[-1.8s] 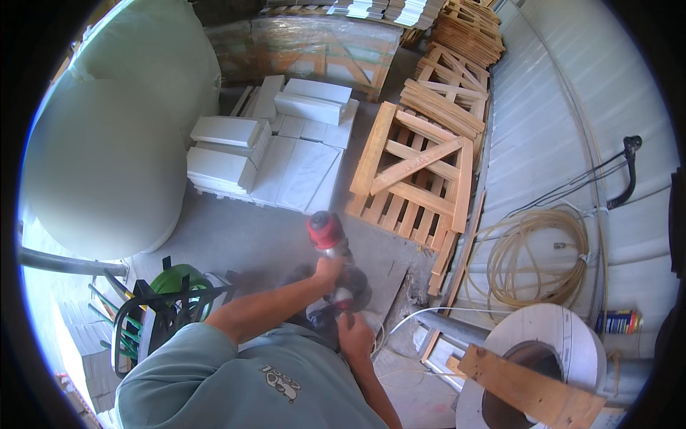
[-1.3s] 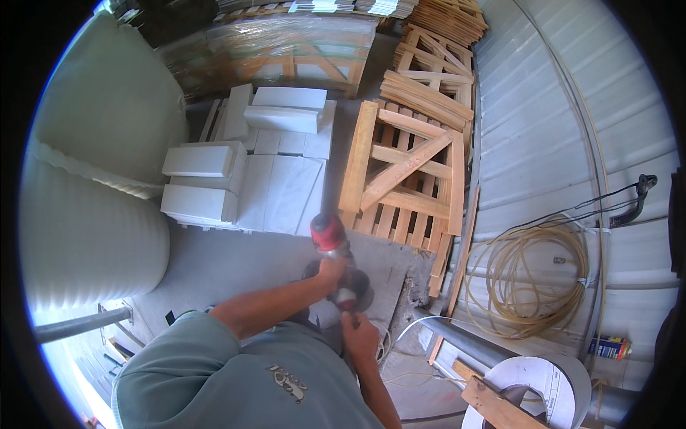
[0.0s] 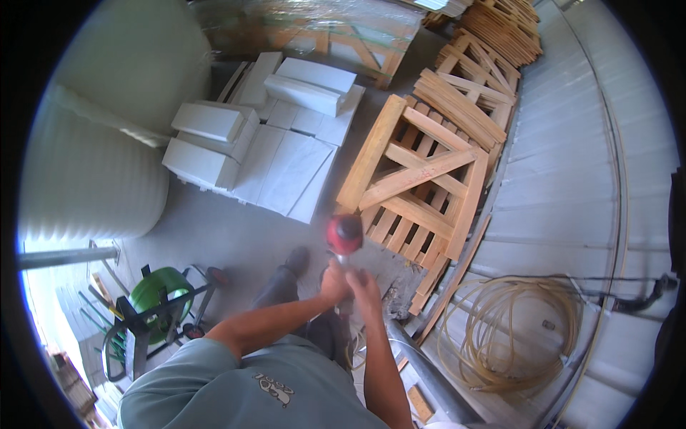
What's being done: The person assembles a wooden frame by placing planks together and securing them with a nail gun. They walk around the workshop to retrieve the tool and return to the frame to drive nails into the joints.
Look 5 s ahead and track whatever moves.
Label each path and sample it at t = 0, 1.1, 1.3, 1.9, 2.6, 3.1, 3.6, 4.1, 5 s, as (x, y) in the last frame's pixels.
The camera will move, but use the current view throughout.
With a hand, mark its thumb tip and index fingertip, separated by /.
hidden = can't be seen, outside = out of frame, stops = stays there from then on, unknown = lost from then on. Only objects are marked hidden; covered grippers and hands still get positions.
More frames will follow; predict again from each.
red and grey coil nail gun: (344, 249) (367, 237) (367, 241) (368, 241) (369, 242) (365, 250) (350, 244) (339, 237) (352, 233)
thin pale air hose: (357, 349) (347, 292) (346, 291) (344, 289) (349, 294) (347, 325) (331, 325) stops
left hand: (354, 271)/(343, 267) (326, 293)/(323, 292) (327, 291)/(325, 291) (327, 290)/(324, 291) (320, 291)/(317, 292) (306, 286)/(307, 290) (296, 270)/(300, 282) (291, 275)/(297, 286) (309, 291)/(313, 297)
right hand: (351, 275)/(355, 274) (367, 242)/(368, 244) (366, 243)/(368, 244) (366, 243)/(366, 245) (372, 245)/(371, 247) (381, 254)/(371, 257) (371, 246)/(355, 251) (364, 236)/(348, 239) (350, 237)/(351, 240)

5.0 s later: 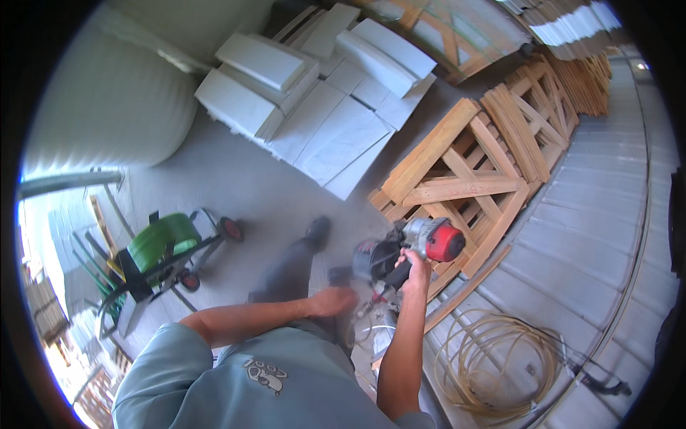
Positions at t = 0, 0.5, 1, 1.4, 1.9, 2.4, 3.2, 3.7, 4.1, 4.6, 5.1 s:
red and grey coil nail gun: (411, 247) (355, 296) (349, 332) (364, 339) (396, 301) (406, 256) (419, 182) (416, 190) stops
thin pale air hose: (367, 327) (370, 370) (351, 394) (350, 409) (381, 384) (403, 348) (380, 321) (387, 331) (369, 374) (315, 424) outside
left hand: (356, 297)/(354, 300) (363, 309)/(360, 314) (353, 336)/(349, 334) (364, 330)/(356, 329) (392, 297)/(385, 300) (393, 258)/(388, 257) (410, 199)/(408, 187) (379, 228)/(377, 221) (326, 333)/(315, 338) (285, 402)/(275, 399) outside/(266, 426)
right hand: (407, 250)/(405, 252) (351, 312)/(354, 312) (332, 353)/(341, 349) (331, 384)/(339, 377) (366, 345)/(369, 343) (390, 300)/(382, 303) (333, 327)/(328, 329) (336, 321)/(332, 322) (340, 353)/(338, 347) (286, 416)/(290, 410) outside/(277, 425)

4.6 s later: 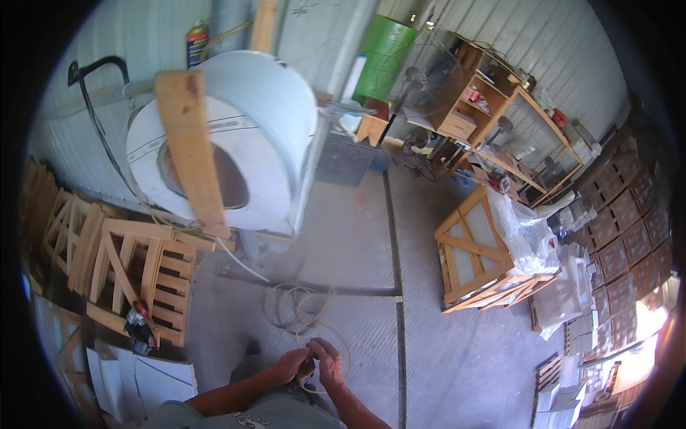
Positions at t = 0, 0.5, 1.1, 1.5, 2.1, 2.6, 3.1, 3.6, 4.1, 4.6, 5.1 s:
thin pale air hose: (300, 311) (328, 307) (401, 305) (426, 292) (433, 236) (438, 218) (430, 185) (422, 165) (422, 158) (424, 162) (423, 174)
green air blow gun: hidden hidden hidden hidden hidden (482, 74) (482, 74) (482, 74) (471, 84) (458, 96) (442, 110)
left hand: (307, 351)/(315, 361) (362, 336)/(361, 348) (407, 262)/(409, 268) (429, 255)/(425, 260) (441, 210)/(439, 216) (439, 193)/(437, 199) (443, 173)/(443, 177) (433, 153)/(433, 157) (436, 149)/(434, 154) (437, 147)/(435, 153) (434, 140)/(430, 145)
right hand: (316, 345)/(311, 341) (369, 337)/(360, 331) (442, 348)/(434, 348) (466, 321)/(460, 321) (472, 255)/(467, 256) (475, 218)/(470, 219) (487, 150)/(484, 152) (491, 101)/(489, 103) (478, 77)/(481, 76) (463, 87)/(462, 85) (447, 116)/(443, 116)

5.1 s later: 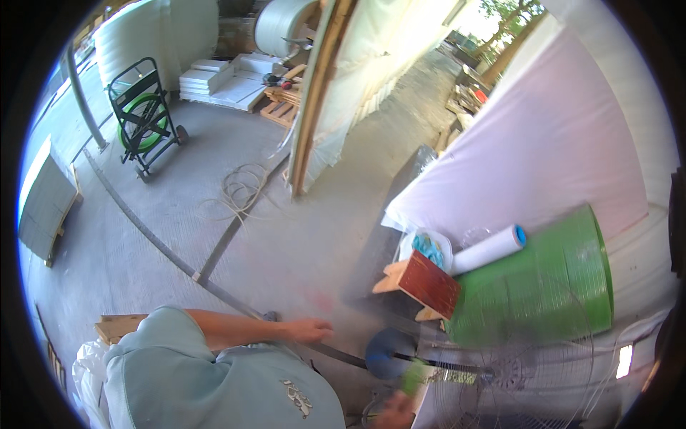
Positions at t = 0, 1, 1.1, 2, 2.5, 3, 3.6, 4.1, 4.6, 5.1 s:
thin pale air hose: (244, 190) (224, 152) (223, 151) (200, 147) (181, 149) (193, 151) (197, 155) (197, 160) (193, 165) (196, 170)
green air blow gun: (412, 379) (242, 220) (243, 218) (206, 200) (178, 204) (178, 204) (179, 207) (202, 192) (220, 222) (225, 230)
left hand: (334, 336)/(331, 336) (247, 216)/(263, 213) (247, 215)/(262, 212) (222, 209)/(230, 217) (186, 201)/(194, 210) (181, 200)/(189, 207) (184, 200)/(190, 208) (207, 192)/(209, 202) (162, 227)/(169, 226) (180, 250)/(186, 251)
right hand: (395, 392)/(400, 389) (260, 240)/(260, 216) (261, 241)/(259, 214) (207, 166)/(211, 162) (195, 181)/(201, 187) (195, 206)/(203, 207) (195, 208)/(204, 213) (206, 213)/(206, 202) (221, 228)/(234, 231) (227, 234)/(243, 236)

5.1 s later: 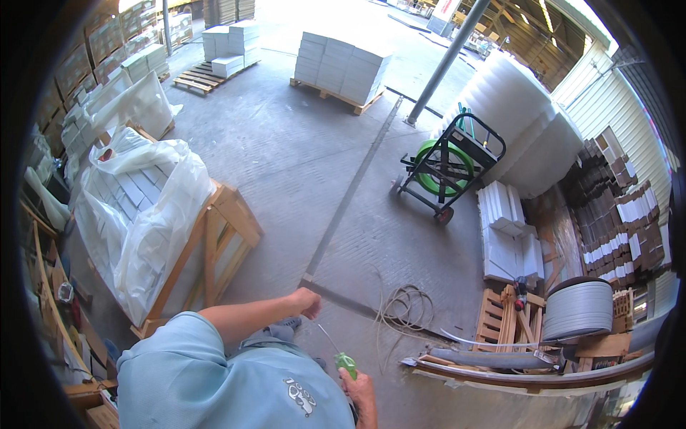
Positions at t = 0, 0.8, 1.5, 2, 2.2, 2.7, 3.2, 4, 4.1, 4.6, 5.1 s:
thin pale air hose: (405, 311) (411, 306) (411, 308) (401, 315) (404, 314) (405, 315) (413, 314) (417, 312) (423, 315) (438, 316) (425, 312)
green air blow gun: (345, 365) (349, 420) hidden hidden hidden hidden hidden hidden (351, 428) (373, 391) (363, 389)
left hand: (320, 299)/(320, 307) (278, 329)/(274, 327) (267, 331)/(261, 334) (269, 329)/(263, 333) (268, 329)/(262, 333) (259, 330)/(254, 339) (276, 328)/(268, 336) (267, 326)/(259, 333) (260, 324)/(252, 331) (275, 308)/(272, 317) (339, 325)/(339, 337)
right hand: (341, 370)/(343, 381) (347, 422)/outside (409, 409)/(405, 410) (371, 361)/(372, 366) (368, 358)/(370, 364) (366, 352)/(367, 361) (373, 365)/(371, 376) (364, 412)/(356, 422) (355, 421)/outside (369, 395)/(367, 405) (358, 393)/(356, 404)

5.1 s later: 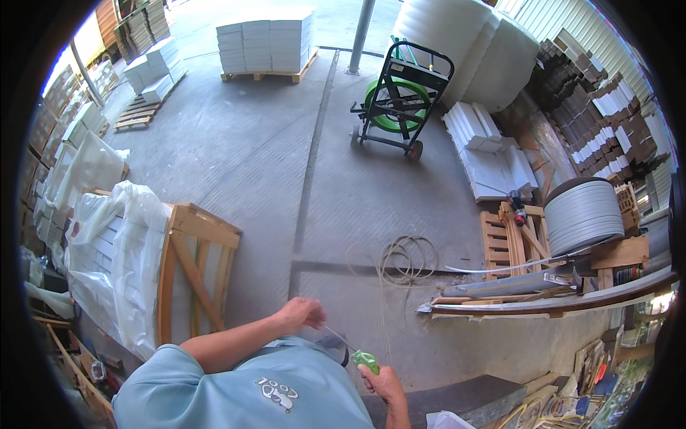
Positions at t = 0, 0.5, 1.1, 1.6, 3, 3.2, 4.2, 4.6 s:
thin pale air hose: (406, 261) (403, 261) (395, 265) (392, 269) (403, 258) (400, 259) (394, 267) (392, 264)
green air blow gun: (366, 361) (361, 360) (359, 359) (358, 354) (352, 367) (348, 351) (341, 342) (327, 331)
left hand: (319, 302)/(324, 314) (317, 306)/(319, 319) (318, 313)/(320, 325) (318, 312)/(318, 325) (264, 335)/(259, 338) (271, 337)/(267, 337) stops
right hand: (361, 367)/(364, 378) (356, 365)/(360, 376) (355, 364)/(360, 375) (352, 360)/(360, 362) (348, 366)/(352, 377) (345, 351)/(349, 361) (338, 343)/(342, 350) (325, 330)/(330, 340)

